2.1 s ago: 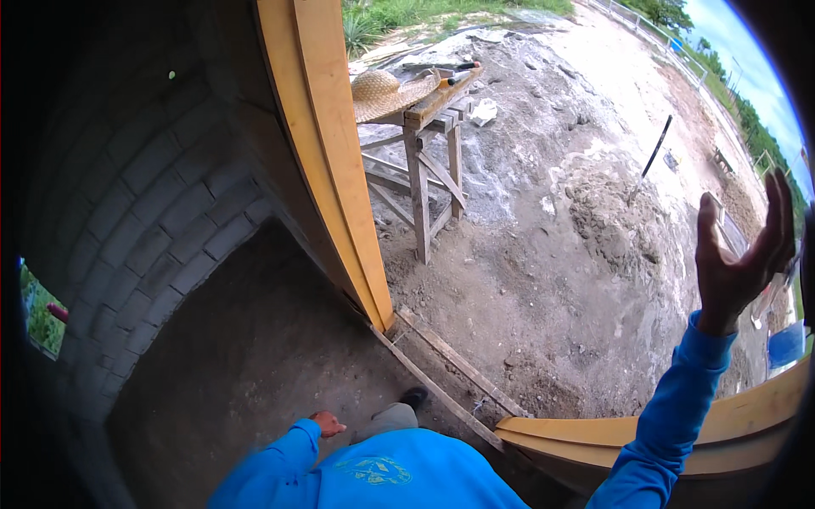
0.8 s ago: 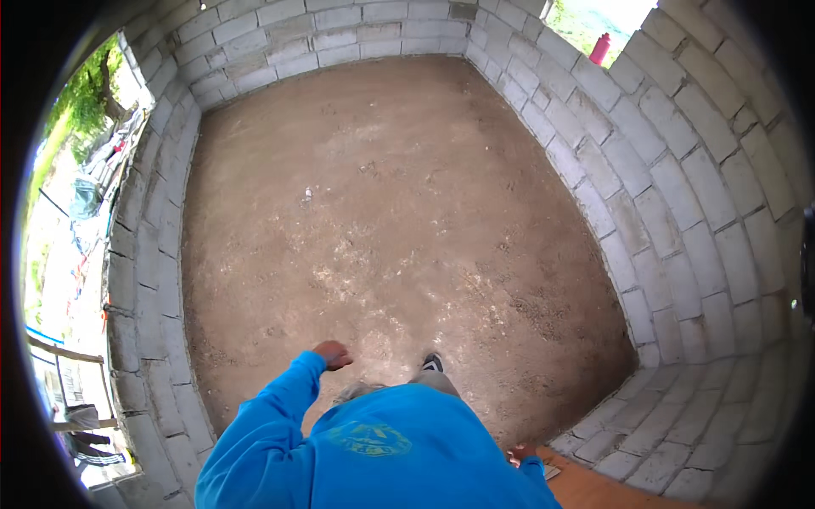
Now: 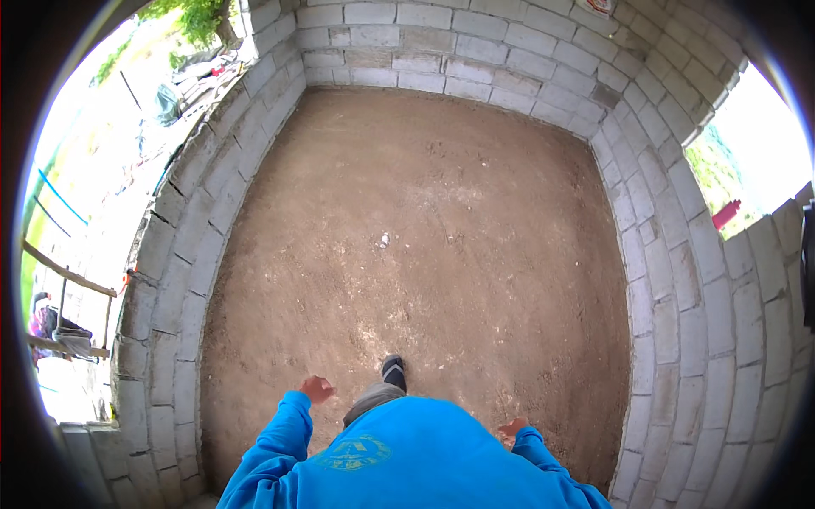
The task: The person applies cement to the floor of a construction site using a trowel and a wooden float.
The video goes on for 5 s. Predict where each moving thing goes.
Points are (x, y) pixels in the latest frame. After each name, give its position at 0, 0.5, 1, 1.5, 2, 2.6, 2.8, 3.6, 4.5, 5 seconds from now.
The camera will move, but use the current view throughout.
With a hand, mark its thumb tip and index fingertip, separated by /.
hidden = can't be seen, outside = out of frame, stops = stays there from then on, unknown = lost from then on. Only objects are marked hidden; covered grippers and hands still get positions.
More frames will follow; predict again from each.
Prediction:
left hand: (336, 392)/(330, 395) (345, 281)/(337, 284) (331, 250)/(329, 261) (300, 158)/(298, 166) (282, 113)/(280, 120) (225, 86)/(218, 87) (222, 89)/(215, 90) (252, 64)/(250, 65) (288, 140)/(288, 143) (303, 124)/(302, 126)
right hand: (502, 428)/(508, 430) (515, 337)/(516, 334) (476, 201)/(478, 202) (445, 168)/(449, 171) (404, 115)/(407, 118) (354, 77)/(358, 78) (346, 81)/(350, 83) (330, 83)/(333, 85) (346, 135)/(346, 138) (357, 124)/(357, 125)

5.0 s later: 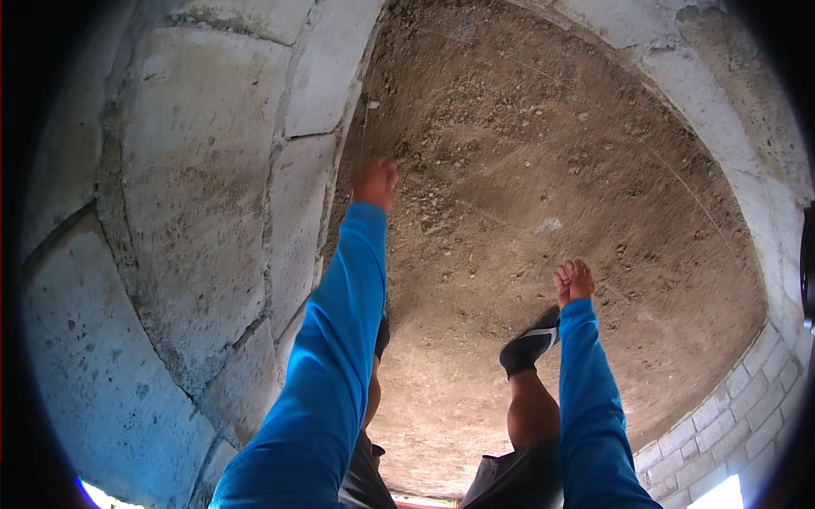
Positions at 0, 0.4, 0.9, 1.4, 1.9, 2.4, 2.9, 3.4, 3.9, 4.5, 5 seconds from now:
left hand: (384, 169)/(379, 162) (396, 189)/(380, 177) (447, 425)/(431, 399) (663, 408)/(659, 382) (765, 398)/(765, 395) (733, 432)/(733, 426) (738, 423)/(738, 419) (724, 431)/(729, 421) (720, 423)/(725, 413) (728, 415)/(734, 405) (726, 417)/(731, 406)
right hand: (571, 261)/(570, 261) (554, 324)/(559, 312) (535, 477)/(538, 474) (630, 489)/(631, 482) (592, 484)/(589, 481) (668, 455)/(667, 452) (712, 434)/(710, 433) (697, 397)/(695, 396) (714, 351)/(711, 346) (728, 341)/(729, 338) (718, 352)/(721, 349)

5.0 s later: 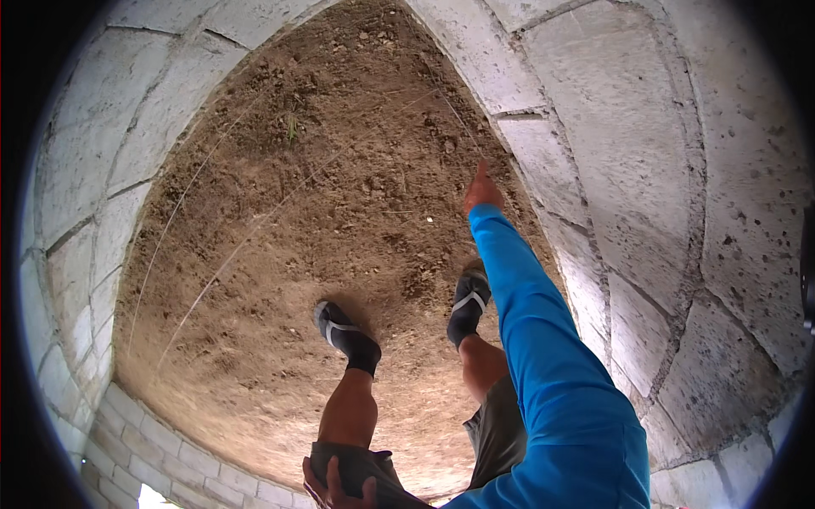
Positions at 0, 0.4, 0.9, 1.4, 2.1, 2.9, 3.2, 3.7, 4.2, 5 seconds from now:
left hand: (378, 481)/(336, 457) (381, 481)/(338, 460) (379, 480)/(339, 458) (379, 479)/(337, 457) (397, 483)/(370, 454) (523, 508)/(523, 495) (499, 501)/(503, 491) outside outside outside
right hand: (471, 187)/(485, 164) (468, 191)/(471, 187) (462, 237)/(468, 224) (464, 181)/(468, 172) (556, 358)/(553, 348) (536, 263)/(519, 231) (414, 461)/(399, 437) (377, 482)/(375, 467) outside/(245, 505) (237, 488)/(238, 484)

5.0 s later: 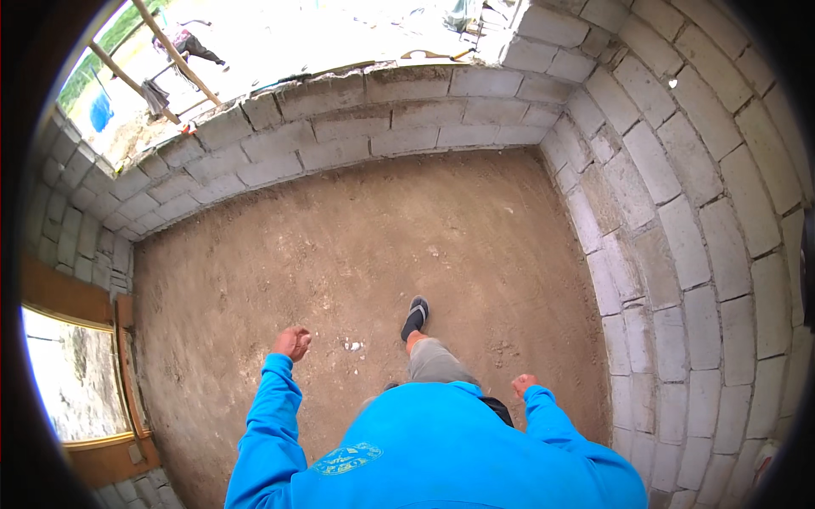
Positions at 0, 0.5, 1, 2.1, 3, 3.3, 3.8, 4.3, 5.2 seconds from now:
pointed steel trowel with yellow label and handle: (479, 50) (479, 50) (479, 50) (491, 50) (497, 145) (490, 114) (362, 196) (385, 186) (405, 166)
rectangular wooden float: (427, 59) (427, 59) (427, 59) (427, 59) (442, 84) (437, 77) (428, 69) (427, 66) (415, 72)
left hand: (311, 340)/(310, 339) (314, 336)/(313, 338) (288, 198)/(289, 203) (384, 67)/(387, 69) (428, 77)/(425, 76) (418, 69)/(414, 66) (421, 72)/(418, 69) (416, 67)/(417, 67) (407, 74)/(406, 70)
right hand: (515, 384)/(513, 385) (492, 233)/(488, 233) (460, 181)/(464, 179) (466, 64)/(479, 72) (488, 148)/(488, 154) (479, 120)/(477, 128) (329, 218)/(328, 227) (355, 207)/(347, 216) (370, 188)/(374, 204)

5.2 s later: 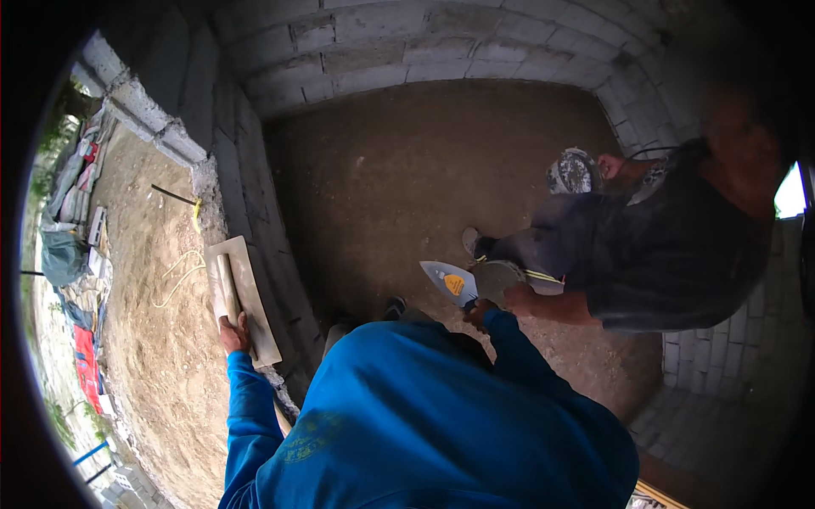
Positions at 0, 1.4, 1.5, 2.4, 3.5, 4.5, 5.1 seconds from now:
pointed steel trowel with yellow label and handle: (455, 286) (440, 279) (440, 280) (441, 275) (445, 265) (449, 285) (449, 280)
right hand: (464, 320)/(473, 312) (452, 310)/(460, 305) (453, 311)/(461, 306) (455, 302)/(461, 300) (457, 301)/(464, 295) (460, 316)/(467, 311) (459, 308)/(469, 306)

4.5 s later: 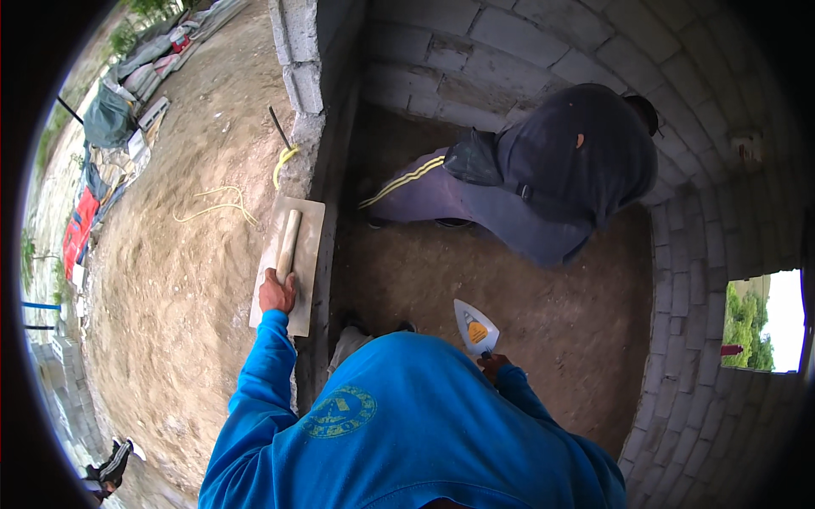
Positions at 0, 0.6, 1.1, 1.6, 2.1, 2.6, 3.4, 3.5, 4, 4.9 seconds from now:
pointed steel trowel with yellow label and handle: (478, 332) (481, 328) (483, 330) (483, 324) (480, 318) (482, 316) (489, 320) (489, 321) (486, 322) (454, 296)
right hand: (477, 363)/(483, 361) (481, 356)/(488, 357) (484, 358)/(492, 357) (487, 354)/(493, 352) (483, 348)/(489, 345) (484, 348)/(492, 345) (484, 354)/(498, 347) (484, 354)/(497, 348) (485, 356)/(498, 348) (472, 332)/(479, 317)

